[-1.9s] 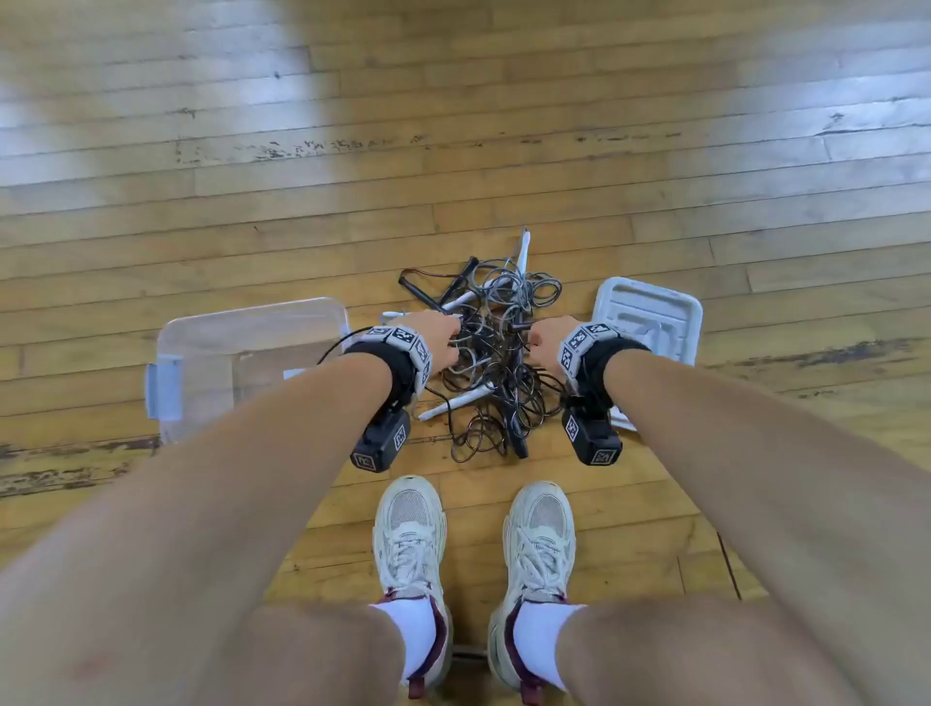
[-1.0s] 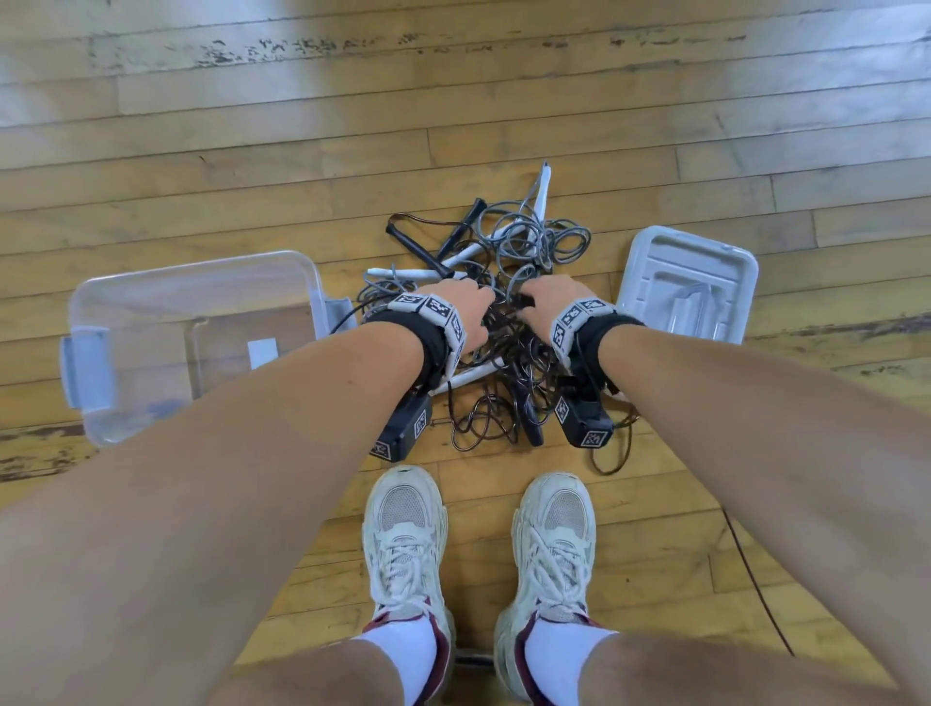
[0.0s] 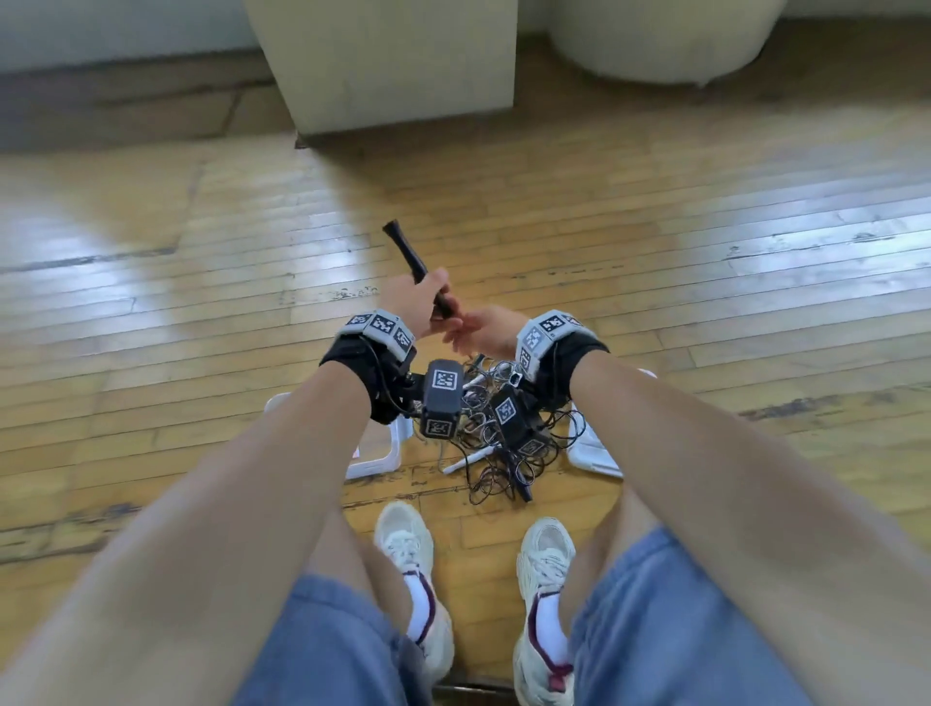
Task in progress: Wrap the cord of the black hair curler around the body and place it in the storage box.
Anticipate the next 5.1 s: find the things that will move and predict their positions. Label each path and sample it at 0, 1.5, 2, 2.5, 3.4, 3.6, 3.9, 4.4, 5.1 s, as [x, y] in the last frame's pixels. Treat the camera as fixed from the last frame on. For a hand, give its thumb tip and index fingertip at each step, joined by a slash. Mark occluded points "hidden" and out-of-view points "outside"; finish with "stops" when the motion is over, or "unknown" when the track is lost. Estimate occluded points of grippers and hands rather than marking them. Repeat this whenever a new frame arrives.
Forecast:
black two-handled curler or jump rope with dark cord: [419, 271] [459, 277] [431, 238] [418, 275] [422, 280] [401, 265] [389, 279] [389, 280] [429, 287]
left hand: [445, 277]/[448, 290] [489, 299]/[482, 300] [409, 281]/[412, 298] [438, 283]/[447, 308] [441, 300]/[445, 315] [416, 274]/[431, 290] [373, 252]/[393, 261] [383, 256]/[404, 266] [431, 299]/[437, 308]
right hand: [455, 347]/[444, 349] [476, 263]/[463, 272] [502, 282]/[501, 299] [448, 248]/[434, 255] [468, 227]/[451, 227] [450, 287]/[432, 278] [451, 331]/[450, 336] [420, 298]/[426, 316] [430, 247]/[421, 256]

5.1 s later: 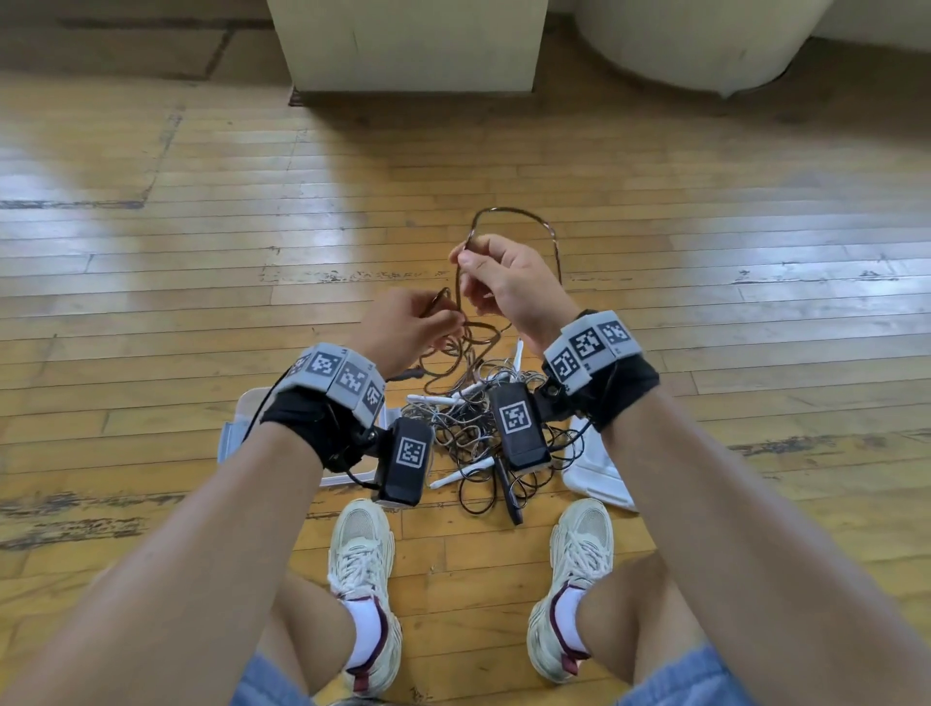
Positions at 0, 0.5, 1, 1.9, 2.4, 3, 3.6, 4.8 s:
black two-handled curler or jump rope with dark cord: [457, 303] [417, 324] [419, 282] [428, 300] [411, 293] [415, 306] [424, 315] [462, 339]
left hand: [456, 317]/[462, 327] [417, 263]/[420, 276] [393, 256]/[402, 263] [437, 274]/[449, 290] [402, 258]/[415, 269] [402, 273]/[410, 285] [429, 273]/[439, 282] [477, 313]/[464, 306]
right hand: [464, 257]/[453, 266] [457, 361]/[445, 325] [443, 312]/[448, 331] [439, 323]/[427, 304] [440, 316]/[446, 317] [485, 275]/[482, 297] [439, 307]/[432, 308] [453, 273]/[454, 296]

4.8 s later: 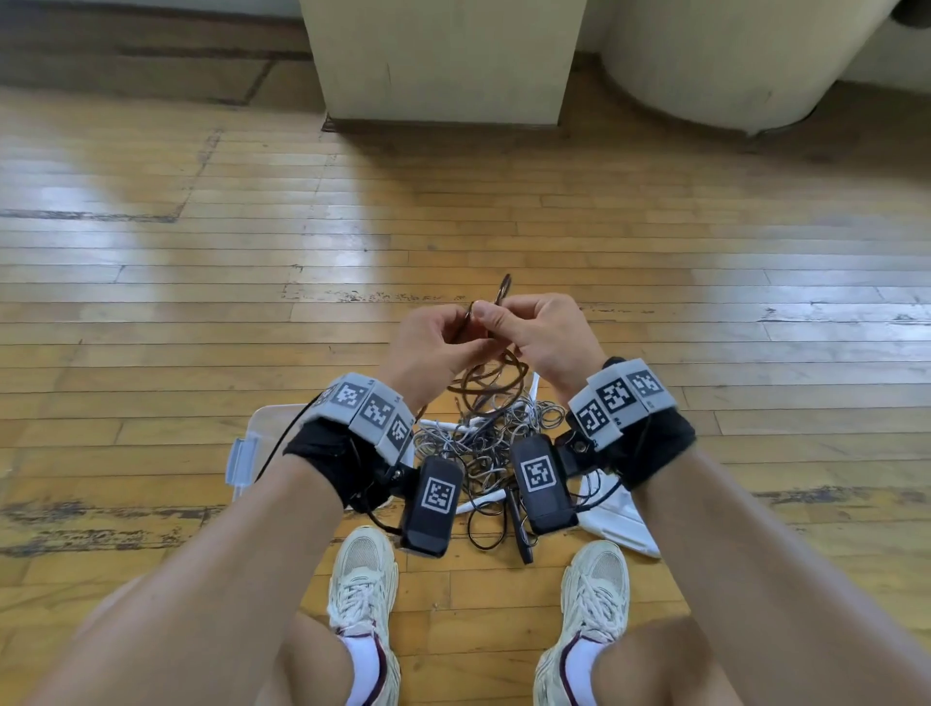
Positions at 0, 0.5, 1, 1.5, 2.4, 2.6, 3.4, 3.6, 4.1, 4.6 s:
black two-handled curler or jump rope with dark cord: [483, 371] [438, 323] [440, 338] [464, 363] [459, 318] [489, 316] [439, 325] [434, 331] [495, 372] [404, 376]
left hand: [500, 346]/[487, 338] [417, 295]/[418, 303] [417, 290]/[422, 298] [474, 314]/[473, 320] [441, 301]/[442, 319] [488, 349]/[497, 340] [424, 283]/[438, 293] [404, 276]/[417, 281] [517, 341]/[524, 357] [386, 328]/[403, 332]
right hand: [478, 304]/[477, 327] [506, 341]/[483, 323] [491, 365]/[479, 329] [470, 317]/[462, 334] [525, 277]/[501, 281] [523, 269]/[509, 248] [461, 330]/[450, 344] [470, 372]/[466, 387] [543, 289]/[522, 285] [439, 405]/[435, 419]

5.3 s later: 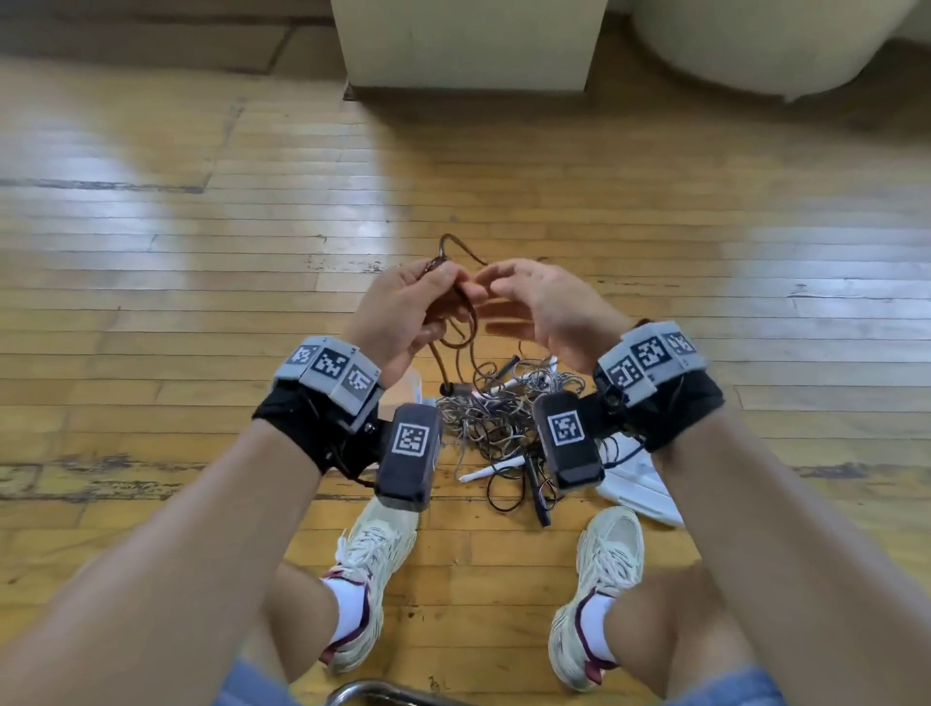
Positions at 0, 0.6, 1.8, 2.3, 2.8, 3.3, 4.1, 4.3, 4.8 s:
black two-handled curler or jump rope with dark cord: [463, 313] [414, 342] [462, 312] [460, 296] [443, 331] [431, 347] [459, 336] [456, 344] [451, 329]
left hand: [453, 270]/[467, 283] [391, 243]/[403, 253] [429, 259]/[449, 281] [494, 315]/[483, 299] [424, 258]/[443, 277] [392, 243]/[418, 261] [470, 293]/[478, 327] [470, 306]/[474, 336] [459, 297]/[473, 322]
right hand: [491, 285]/[474, 290] [424, 364]/[414, 355] [474, 284]/[458, 290] [506, 250]/[492, 246] [473, 299]/[457, 287] [427, 337]/[419, 333] [544, 259]/[531, 261] [553, 264]/[544, 263] [501, 327]/[465, 282]

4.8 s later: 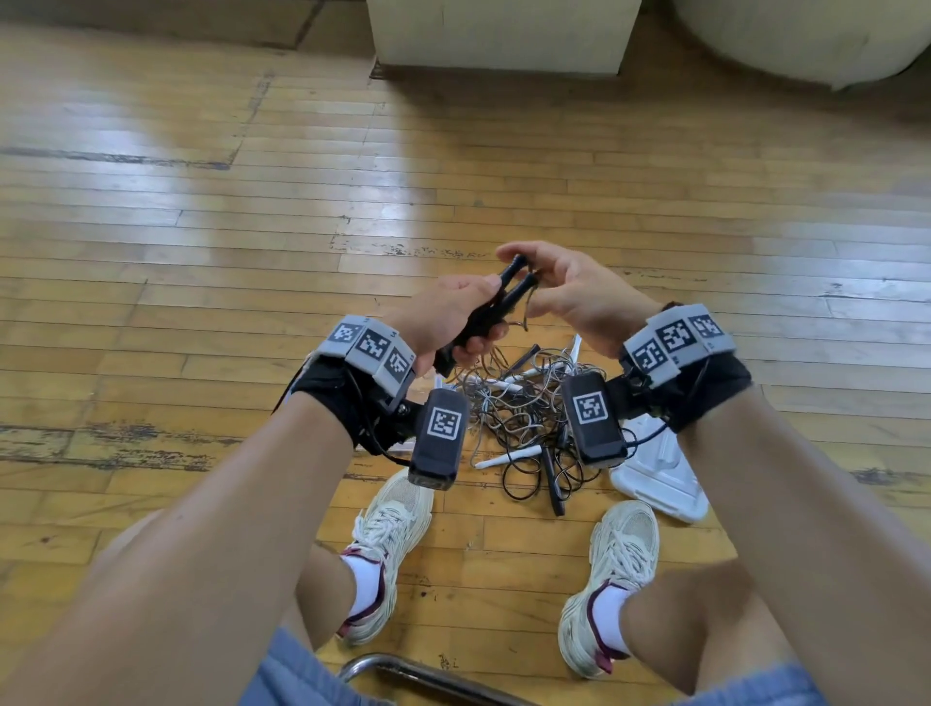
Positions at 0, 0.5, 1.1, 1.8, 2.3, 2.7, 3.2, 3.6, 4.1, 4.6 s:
black two-handled curler or jump rope with dark cord: [484, 314] [507, 314] [493, 304] [452, 303] [442, 275] [452, 269] [441, 264] [440, 269] [484, 313] [501, 339]
left hand: [495, 281]/[508, 308] [524, 349]/[508, 334] [502, 315]/[486, 317] [469, 287]/[473, 294] [467, 293]/[463, 273] [479, 281]/[480, 263] [469, 260]/[466, 249] [453, 281]/[450, 261] [504, 316]/[503, 331] [522, 310]/[530, 349]
right hand: [535, 314]/[501, 266] [534, 300]/[519, 294] [507, 288]/[506, 293] [484, 335]/[460, 297] [499, 330]/[505, 338] [497, 327]/[502, 331] [478, 364]/[471, 340] [472, 359]/[473, 365] [510, 329]/[530, 314] [520, 320]/[520, 311]

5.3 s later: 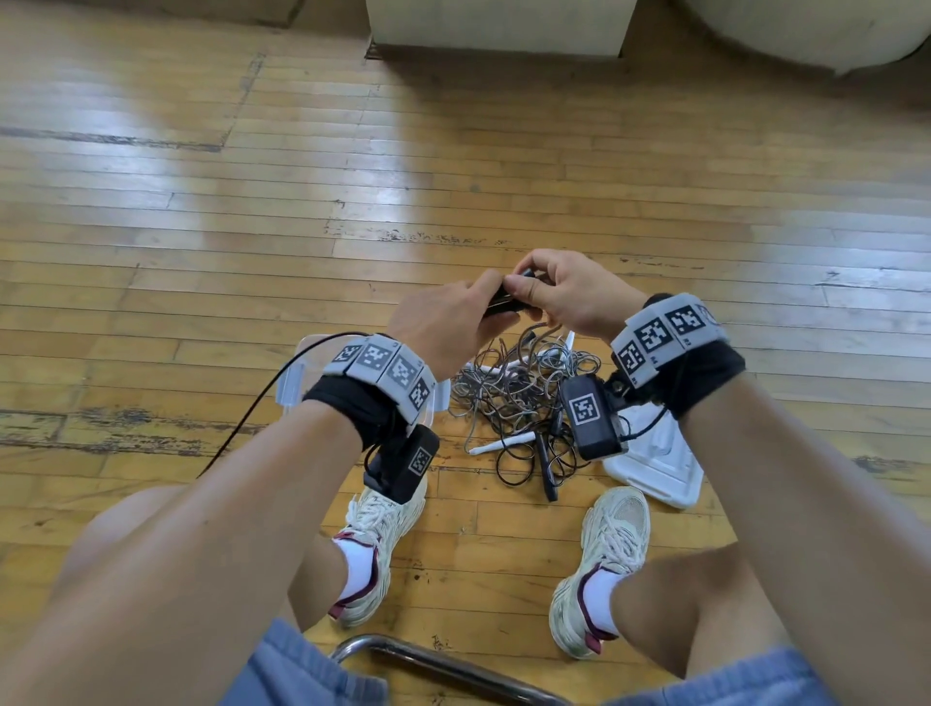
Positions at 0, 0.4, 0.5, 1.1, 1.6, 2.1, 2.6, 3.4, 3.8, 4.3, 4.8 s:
black two-handled curler or jump rope with dark cord: [502, 301] [506, 305] [504, 309] [501, 305] [503, 294] [504, 291] [507, 279] [508, 337] [502, 328] [482, 275] [495, 278]
left hand: [515, 307]/[497, 287] [526, 311]/[493, 300] [530, 318]/[493, 304] [520, 319]/[488, 316] [523, 310]/[488, 297] [516, 300]/[483, 303] [527, 286]/[500, 311] [519, 354]/[485, 368] [519, 359]/[498, 340] [502, 286]/[486, 286] [501, 293]/[489, 304]
right hand: [502, 280]/[508, 291] [506, 275]/[519, 308] [505, 282]/[518, 311] [536, 286]/[518, 281] [533, 267]/[522, 277] [533, 263]/[529, 265] [552, 268]/[540, 279] [522, 301]/[531, 322] [530, 310]/[529, 325] [525, 274]/[508, 267] [518, 314]/[507, 305]

